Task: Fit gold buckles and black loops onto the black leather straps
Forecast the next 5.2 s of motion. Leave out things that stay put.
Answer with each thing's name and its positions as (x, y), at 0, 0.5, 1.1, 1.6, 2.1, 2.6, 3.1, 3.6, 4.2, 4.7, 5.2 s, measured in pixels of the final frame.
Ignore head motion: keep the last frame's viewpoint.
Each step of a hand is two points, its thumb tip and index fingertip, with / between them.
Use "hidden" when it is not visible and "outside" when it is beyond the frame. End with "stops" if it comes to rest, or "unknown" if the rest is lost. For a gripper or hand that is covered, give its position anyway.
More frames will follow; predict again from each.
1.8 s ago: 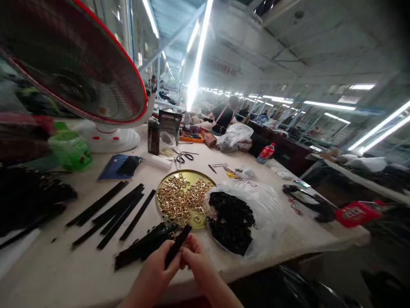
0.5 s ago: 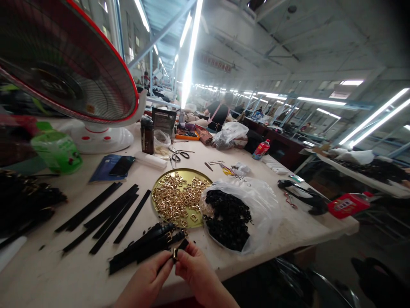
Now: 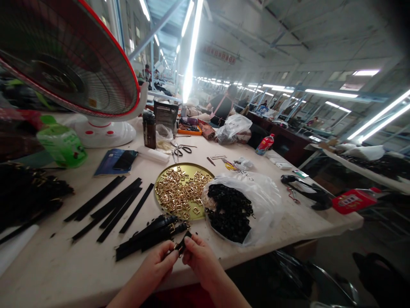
black leather strap: (175, 252) (172, 253) (176, 247) (174, 242) (173, 238) (173, 240) (175, 241) (176, 246) (177, 250) (176, 251) (174, 256)
small black loop: hidden hidden hidden hidden (207, 210) (188, 227) (186, 233) (184, 240) (182, 245) hidden hidden
right hand: (186, 239)/(184, 245) (183, 248)/(181, 250) (184, 245)/(181, 245) (209, 217)/(205, 217) (211, 209)/(207, 209) (186, 232)/(190, 227) (189, 232)/(189, 232) (187, 241)/(187, 241) (184, 244)/(184, 243) (182, 245)/(178, 243) (183, 247)/(179, 250)

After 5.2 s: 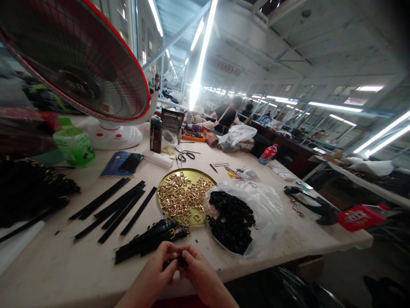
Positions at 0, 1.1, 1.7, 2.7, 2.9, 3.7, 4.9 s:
black leather strap: (174, 261) (173, 267) (175, 275) (178, 286) (178, 278) (174, 278) (179, 283)
left hand: (181, 257)/(177, 255) (176, 272)/(181, 267) (177, 277)/(182, 269) (176, 283)/(181, 271) (177, 276)/(182, 276) (177, 282)/(183, 279) (183, 288)/(179, 303)
right hand: (183, 252)/(179, 255) (180, 261)/(185, 259) (184, 272)/(184, 271) (187, 287)/(185, 288) (186, 275)/(185, 276) (180, 267)/(184, 272) (188, 279)/(182, 270)

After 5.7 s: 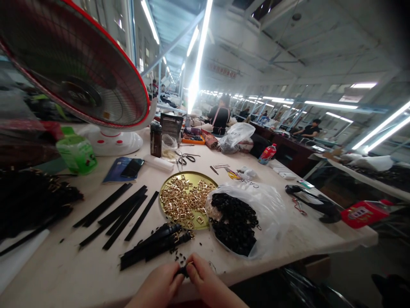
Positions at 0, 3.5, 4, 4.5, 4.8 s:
black leather strap: (142, 216) hidden hidden (166, 247) (179, 243)

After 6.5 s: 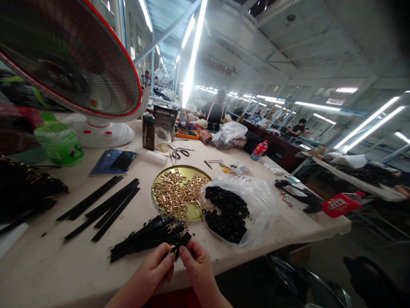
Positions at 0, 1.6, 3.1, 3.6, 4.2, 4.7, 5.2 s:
black leather strap: (172, 252) (186, 238) hidden hidden (184, 247) (180, 250) (176, 263)
gold buckle: (174, 249) hidden hidden hidden (182, 251) (180, 252) hidden
small black loop: hidden (206, 222) hidden hidden (189, 239) hidden hidden
left hand: (179, 251)/(174, 263) (190, 235)/(186, 246) unknown
right hand: (179, 247)/(177, 251) (208, 221)/(204, 215) unknown

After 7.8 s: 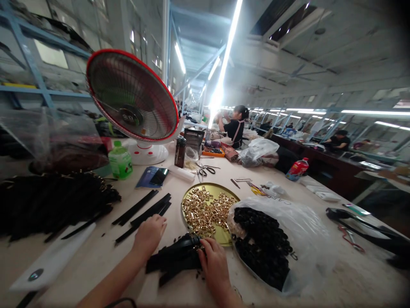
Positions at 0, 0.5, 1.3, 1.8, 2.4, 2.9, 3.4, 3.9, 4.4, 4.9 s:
black leather strap: (160, 213) (158, 220) hidden hidden (220, 272) (212, 271) (208, 271) (207, 279) (208, 286) (195, 253)
small black loop: hidden hidden hidden hidden (237, 247) (222, 253) (213, 259) (211, 272) (209, 277) hidden
right hand: (202, 249)/(198, 239) (216, 244)/(213, 235) (244, 223)/(244, 223) (250, 230)/(247, 225) (237, 241)/(234, 243) (225, 255)/(223, 247) (219, 259)/(219, 265) (216, 272)/(214, 269) (214, 275)/(210, 275) (215, 237)/(211, 239)

